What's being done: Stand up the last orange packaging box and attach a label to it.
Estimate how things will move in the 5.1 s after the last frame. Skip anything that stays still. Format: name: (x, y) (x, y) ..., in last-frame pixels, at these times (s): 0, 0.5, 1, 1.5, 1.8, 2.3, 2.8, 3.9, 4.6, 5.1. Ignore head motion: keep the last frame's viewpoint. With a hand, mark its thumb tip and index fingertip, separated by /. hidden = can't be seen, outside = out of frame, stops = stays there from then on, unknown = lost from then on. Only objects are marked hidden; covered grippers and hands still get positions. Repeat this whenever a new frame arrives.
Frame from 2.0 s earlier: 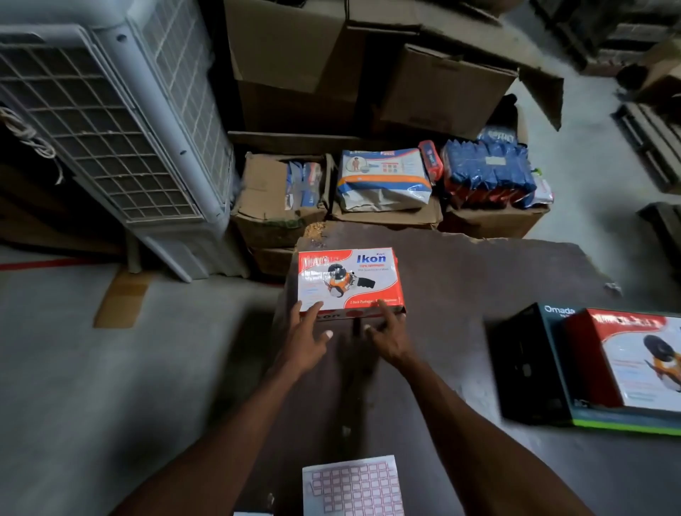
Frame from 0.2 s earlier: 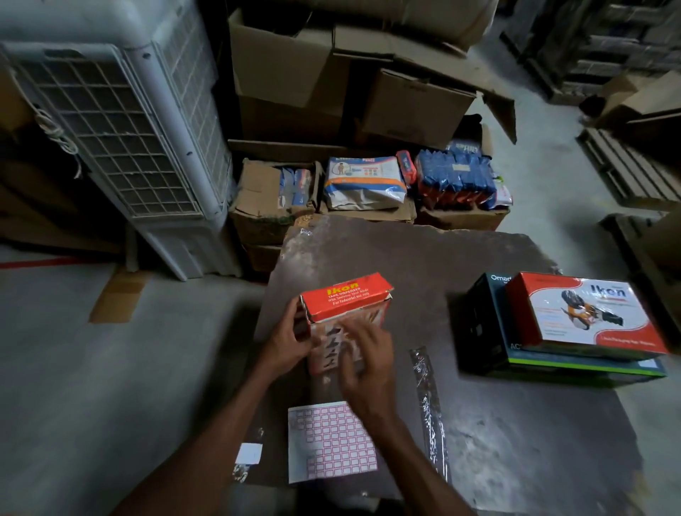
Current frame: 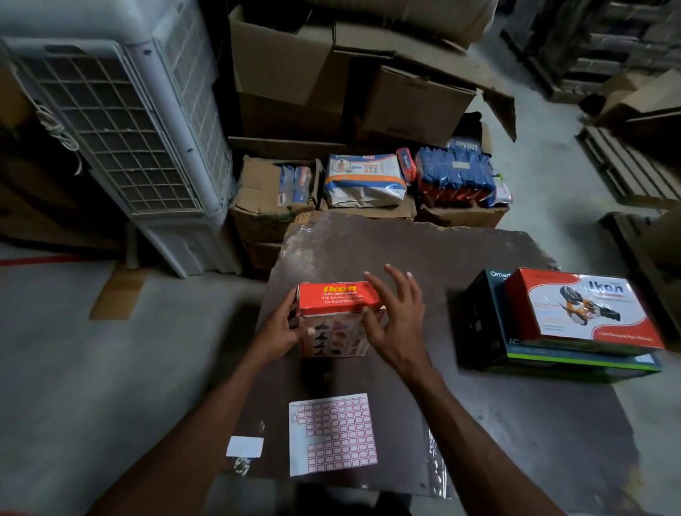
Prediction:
left hand: (316, 335)/(306, 289) (318, 306)/(328, 288) (314, 306)/(326, 284) (317, 318)/(324, 292) (315, 313)/(328, 294) (325, 308)/(342, 293) stops
right hand: (366, 309)/(369, 276) (358, 311)/(354, 291) (360, 304)/(354, 288) (358, 317)/(356, 293) (353, 323)/(353, 296) (354, 343)/(348, 319) (303, 433)/(294, 424) (297, 419)/(294, 413) (351, 316)/(355, 314) (344, 309)/(346, 306)

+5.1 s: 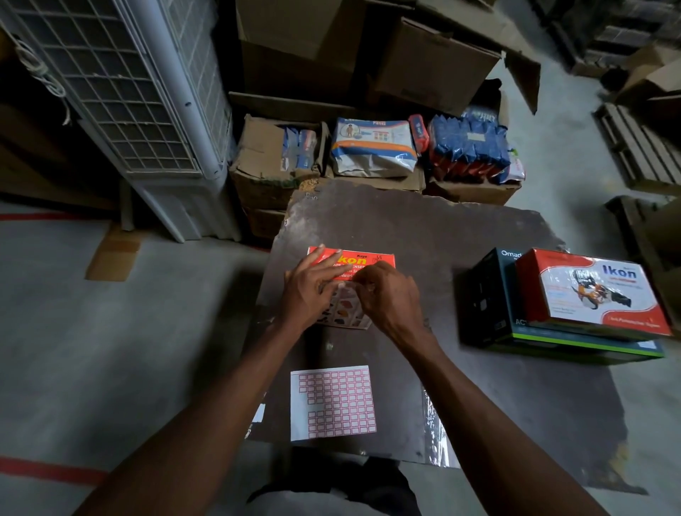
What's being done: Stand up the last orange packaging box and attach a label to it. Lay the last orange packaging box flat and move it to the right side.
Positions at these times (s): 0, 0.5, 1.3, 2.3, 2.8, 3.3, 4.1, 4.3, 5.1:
orange and white Ikon box: (349, 286) (348, 286) (348, 285) (349, 285) (349, 287) (348, 289) (362, 268) (376, 276) (393, 311)
left hand: (335, 281)/(349, 262) (336, 281)/(349, 263) (334, 282)/(348, 263) (335, 279)/(350, 262) (344, 285)/(347, 269) (340, 287)/(343, 256) (345, 300)/(332, 262) (345, 301)/(351, 270) (380, 314)/(361, 283)
right hand: (354, 282)/(356, 279) (359, 282)/(358, 279) (354, 291)/(357, 283) (358, 284)/(361, 275) (354, 285)/(354, 280) (357, 301)/(360, 283) (339, 255)/(364, 243) (360, 276)/(394, 246) (401, 312)/(427, 290)

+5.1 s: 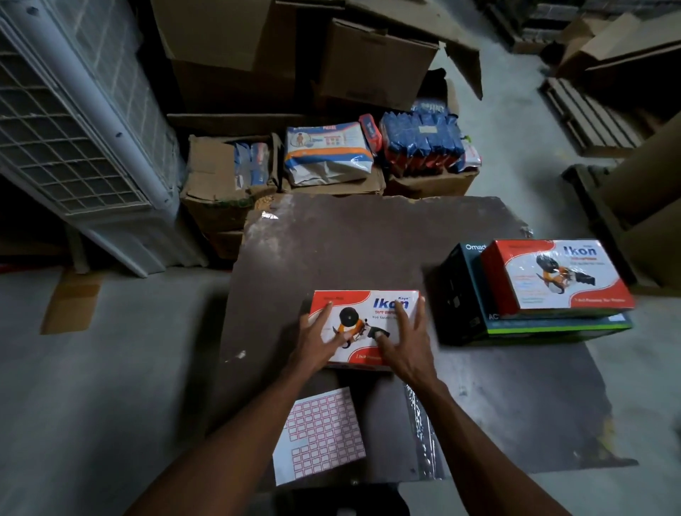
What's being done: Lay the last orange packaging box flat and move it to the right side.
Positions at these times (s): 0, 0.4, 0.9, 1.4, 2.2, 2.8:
orange and white Ikon box: (364, 328) (351, 325) (365, 303) (512, 270) (589, 261) (587, 261)
left hand: (351, 332)/(329, 302) (343, 336)/(314, 304) (349, 320)/(318, 282) (498, 286)/(465, 247) (574, 270)/(559, 245) (569, 271)/(555, 246)
right hand: (371, 329)/(395, 300) (359, 331)/(389, 299) (382, 312)/(414, 265) (540, 274)/(562, 235) (620, 251)/(613, 231) (622, 248)/(610, 231)

